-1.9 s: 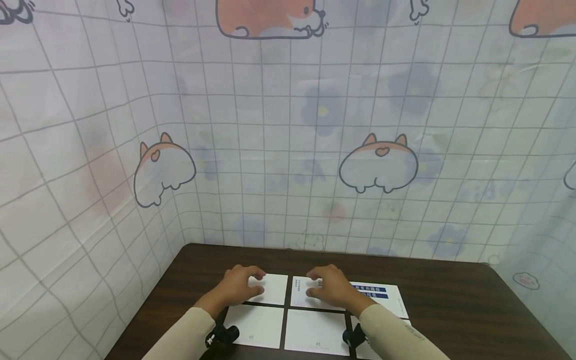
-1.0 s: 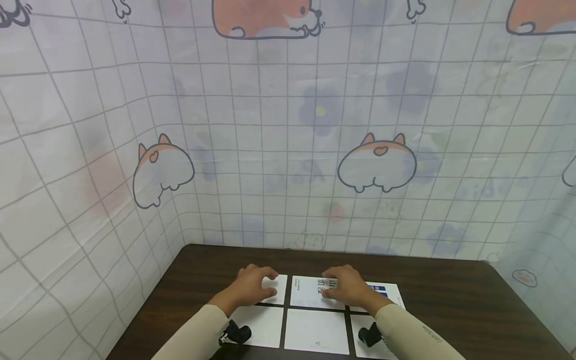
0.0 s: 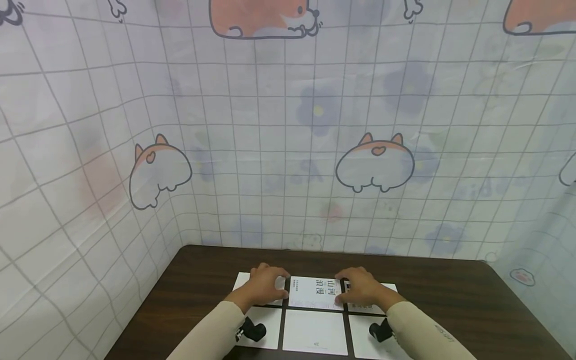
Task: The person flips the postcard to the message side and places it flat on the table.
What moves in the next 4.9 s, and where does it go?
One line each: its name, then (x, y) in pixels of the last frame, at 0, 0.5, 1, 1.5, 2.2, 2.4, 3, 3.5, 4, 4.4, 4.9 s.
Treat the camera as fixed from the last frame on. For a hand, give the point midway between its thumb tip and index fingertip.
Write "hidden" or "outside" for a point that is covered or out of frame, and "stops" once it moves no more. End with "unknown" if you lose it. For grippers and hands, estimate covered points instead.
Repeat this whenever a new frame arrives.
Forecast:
left hand: (289, 282) (292, 283) (292, 283) (292, 284) (292, 284) (292, 284) (293, 282) (292, 281) (291, 275) stops
right hand: (333, 285) (334, 287) (334, 288) (334, 288) (334, 288) (335, 288) (334, 285) (334, 281) (336, 275) stops

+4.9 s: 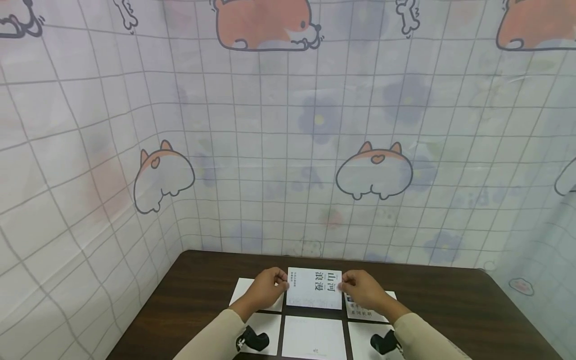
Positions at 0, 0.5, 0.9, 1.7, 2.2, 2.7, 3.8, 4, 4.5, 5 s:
white postcard with large black Chinese characters and handwritten back: (314, 288) (314, 288) (314, 287) (315, 287) (316, 289) (316, 291) (316, 298) stops
left hand: (287, 278) (287, 279) (287, 278) (287, 280) (289, 280) (290, 285) (291, 296) stops
right hand: (337, 283) (337, 284) (337, 283) (339, 284) (339, 284) (338, 290) (336, 299) stops

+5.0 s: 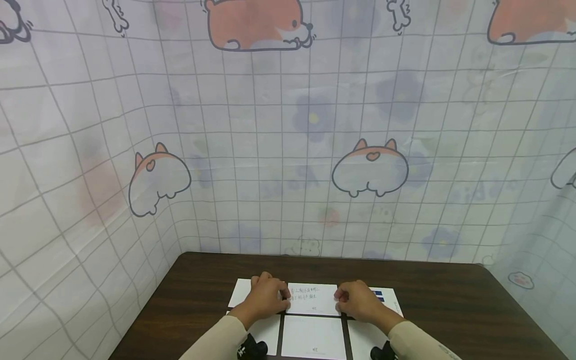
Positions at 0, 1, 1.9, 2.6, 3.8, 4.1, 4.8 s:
left hand: (290, 297) (310, 293) (325, 294) (339, 294) (345, 292) stops
right hand: (334, 298) (353, 295) (370, 295) (381, 295) (385, 296) stops

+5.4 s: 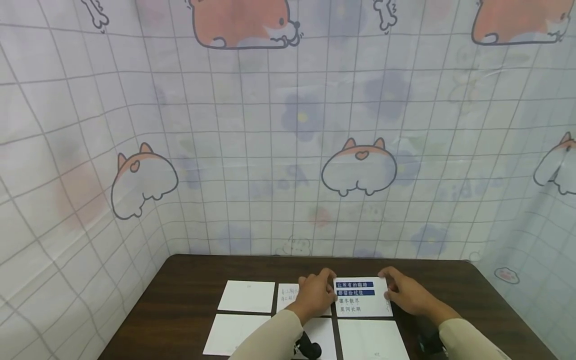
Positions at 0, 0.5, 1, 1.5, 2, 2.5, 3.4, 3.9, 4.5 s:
left hand: (333, 281) (330, 280) (330, 285) (331, 285) (333, 284) (332, 285) (335, 295) (337, 301) (336, 304)
right hand: (377, 281) (379, 280) (382, 285) (383, 285) (383, 287) (384, 287) (380, 295) (380, 299) (379, 300)

